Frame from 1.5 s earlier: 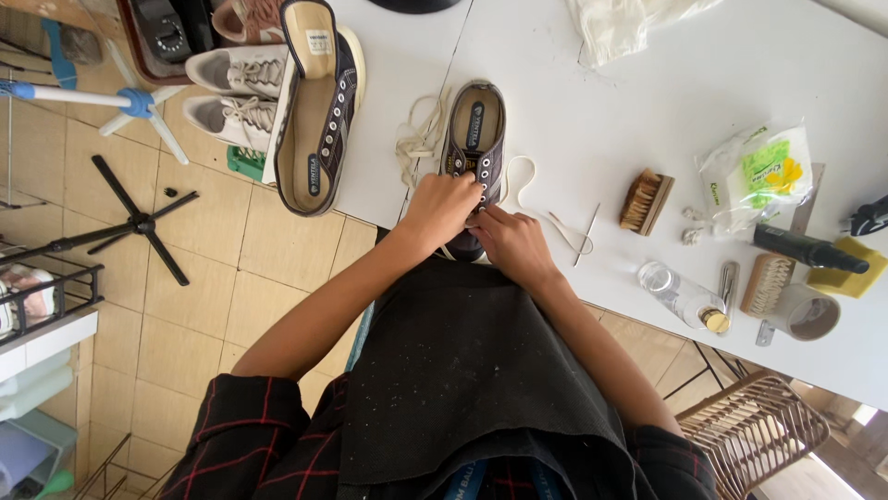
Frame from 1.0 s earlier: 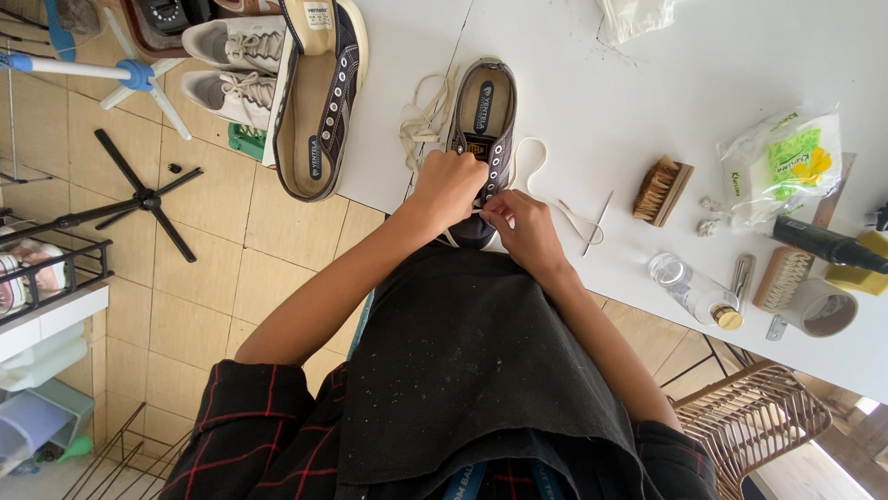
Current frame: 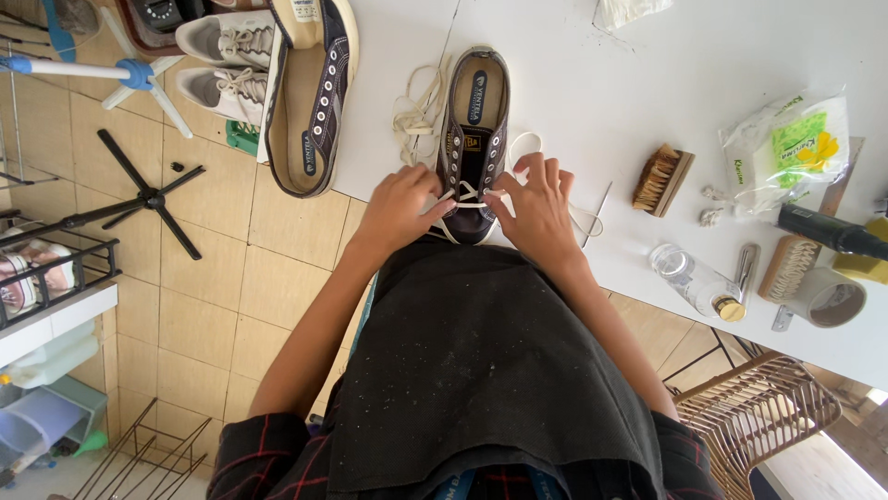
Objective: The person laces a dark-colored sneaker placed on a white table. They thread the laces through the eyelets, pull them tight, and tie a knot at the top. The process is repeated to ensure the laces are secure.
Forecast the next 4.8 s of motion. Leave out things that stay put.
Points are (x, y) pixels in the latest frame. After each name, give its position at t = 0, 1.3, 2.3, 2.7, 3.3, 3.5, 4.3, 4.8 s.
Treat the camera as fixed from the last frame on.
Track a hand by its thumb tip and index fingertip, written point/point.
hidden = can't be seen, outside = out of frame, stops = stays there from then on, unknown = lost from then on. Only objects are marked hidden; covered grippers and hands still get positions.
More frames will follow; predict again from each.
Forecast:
dark canvas sneaker: (473, 146) (470, 173) stops
cream flat shoelace: (470, 201) (495, 332) outside outside outside outside outside (443, 280)
left hand: (449, 203)/(436, 196) (371, 337)/(398, 391) (340, 432)/(378, 406) unknown
right hand: (487, 200)/(503, 195) (558, 331)/(554, 354) unknown

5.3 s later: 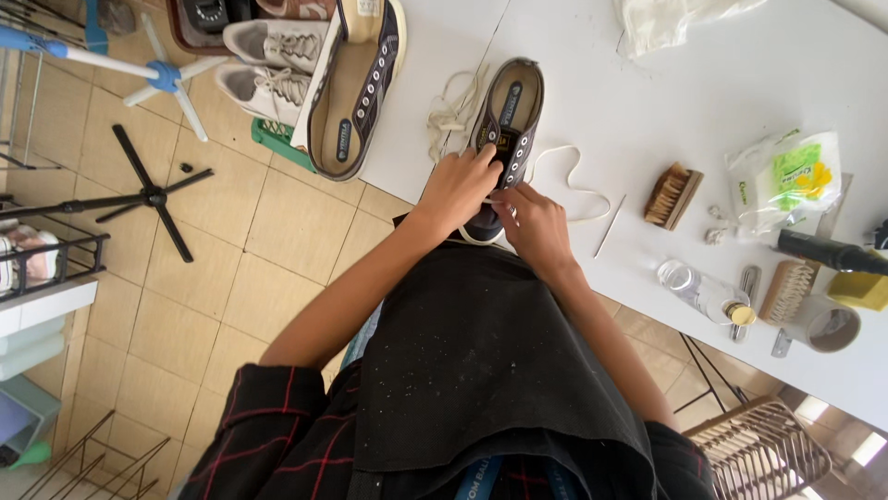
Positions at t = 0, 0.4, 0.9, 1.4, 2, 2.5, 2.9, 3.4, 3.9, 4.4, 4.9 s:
cream flat shoelace: (497, 201) (497, 200) (500, 204) (502, 199) (491, 196) (506, 192) (609, 252) (591, 441) (580, 460) outside outside
left hand: (481, 179)/(487, 172) (477, 171)/(482, 178) (483, 181)/(486, 181) (483, 186)/(483, 182) (467, 189)/(462, 198) (438, 232)/(462, 260) (460, 236)/(464, 302) (751, 175)/(612, 192) unknown
right hand: (495, 206)/(495, 199) (497, 202)/(500, 200) (502, 205)/(512, 198) (510, 204)/(514, 197) (515, 200)/(519, 196) (574, 247)/(564, 258) (700, 264)/(664, 285) unknown

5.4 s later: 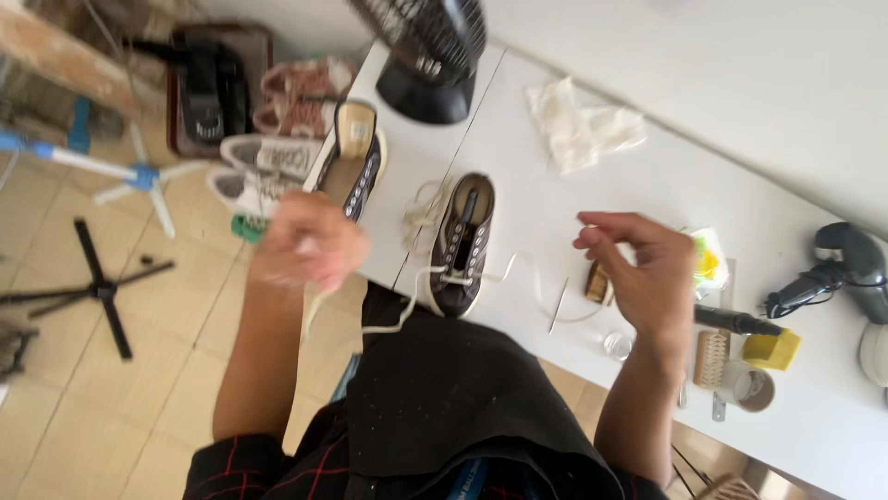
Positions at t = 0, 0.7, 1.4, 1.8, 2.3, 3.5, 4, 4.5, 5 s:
dark canvas sneaker: (462, 244) (459, 231) (473, 242) (475, 243) (479, 245) stops
cream flat shoelace: (447, 274) (446, 273) (453, 279) (452, 265) (468, 281) stops
left hand: (358, 273)/(368, 268) (444, 257)/(445, 246) (454, 266)/(456, 253) (389, 227)/(394, 225) (465, 271)/(455, 266) (442, 271)/(437, 275) (458, 272)/(451, 273) (442, 271)/(441, 278) (442, 297)/(441, 267)
right hand: (579, 227)/(585, 214) (454, 259)/(457, 260) (459, 274)/(462, 270) (463, 286)/(479, 285) (477, 290)/(487, 290) (485, 283)/(486, 289) (483, 294)/(484, 283) (481, 305)/(481, 276) (482, 285)/(479, 270)

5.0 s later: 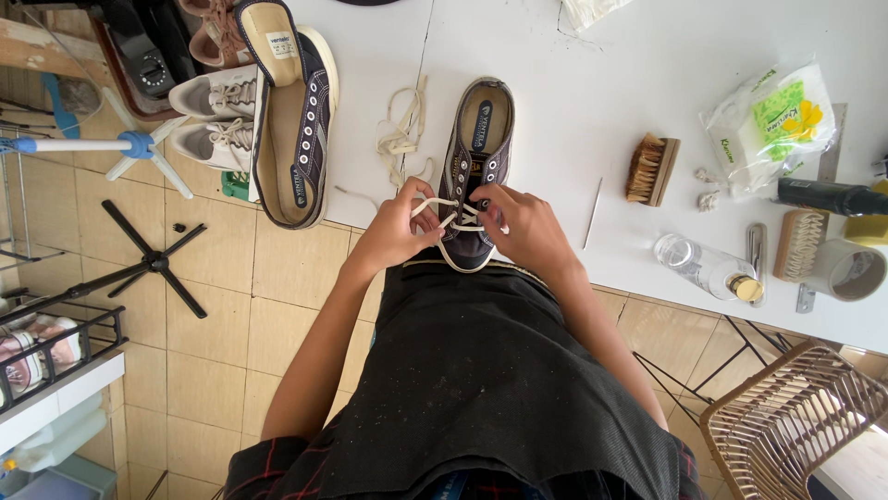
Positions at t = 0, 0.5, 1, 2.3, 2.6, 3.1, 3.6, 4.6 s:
cream flat shoelace: (463, 215) (469, 216) (485, 224) (478, 223) (484, 220) (483, 221) (485, 224) (478, 217)
left hand: (439, 238)/(430, 202) (430, 215)/(436, 184) (433, 208)/(437, 213) (484, 206)/(471, 210) (477, 198)/(472, 211) (489, 204)/(483, 206) (491, 213)/(478, 207) (445, 196)/(456, 194)
right hand: (483, 217)/(475, 199) (475, 240)/(465, 239) (556, 241)/(552, 239) (485, 194)/(508, 174) (495, 196)/(516, 177) (507, 216)/(509, 204) (506, 211)/(505, 210) (537, 236)/(562, 189)

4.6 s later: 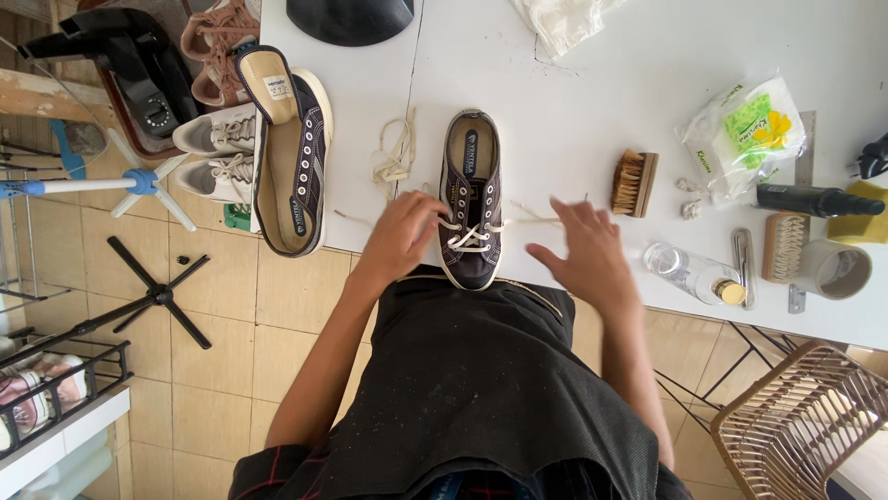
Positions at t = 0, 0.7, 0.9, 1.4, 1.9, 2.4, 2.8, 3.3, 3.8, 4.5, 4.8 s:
cream flat shoelace: (470, 236) (471, 255) (483, 283) (482, 473) outside outside outside (466, 280) (462, 238) (455, 222) (459, 226)
left hand: (438, 218)/(448, 216) (402, 290)/(413, 322) (402, 311)/(417, 375) (528, 308)/(465, 372) unknown
right hand: (527, 252)/(549, 205) (522, 276)/(508, 275) (532, 296)/(517, 297) (693, 274)/(606, 330) (646, 285)/outside (701, 294)/(731, 274) (727, 289)/(748, 277) (543, 220)/(548, 207) (472, 216)/(474, 220) (470, 228)/(481, 219) (476, 234)/(486, 228)

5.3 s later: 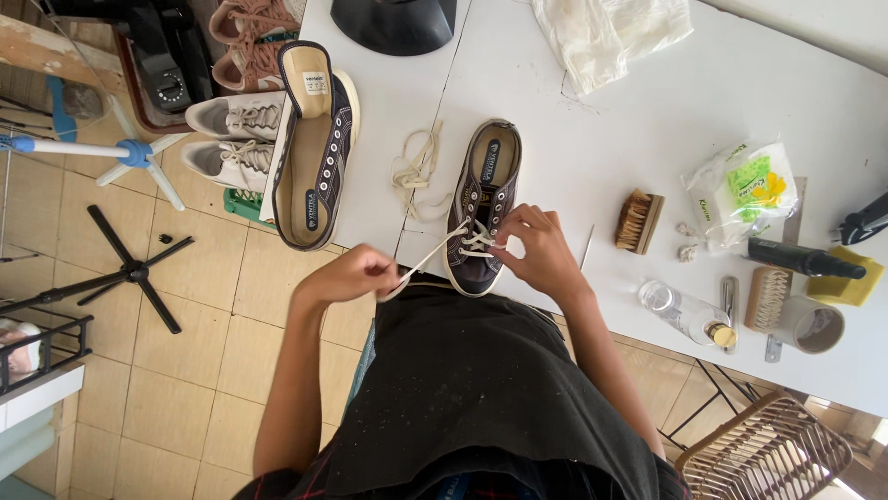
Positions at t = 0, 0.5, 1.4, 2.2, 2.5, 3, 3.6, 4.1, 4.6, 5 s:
left hand: (403, 286)/(385, 299) (472, 224)/(461, 227) (446, 232)/(455, 202) (482, 269)/(499, 234) (490, 263)/(491, 239) (485, 218)/(476, 217) (482, 209)/(484, 214) (488, 211)/(492, 216) (486, 209)/(491, 210) (494, 222)/(493, 218)
right hand: (492, 252)/(500, 245) (501, 249)/(486, 210) (469, 260)/(463, 258) (480, 253)/(478, 247) (493, 245)/(489, 238) (495, 211)/(519, 179) (516, 221)/(521, 207) (511, 227)/(512, 218) (509, 231)/(510, 221) (506, 224)/(507, 221)

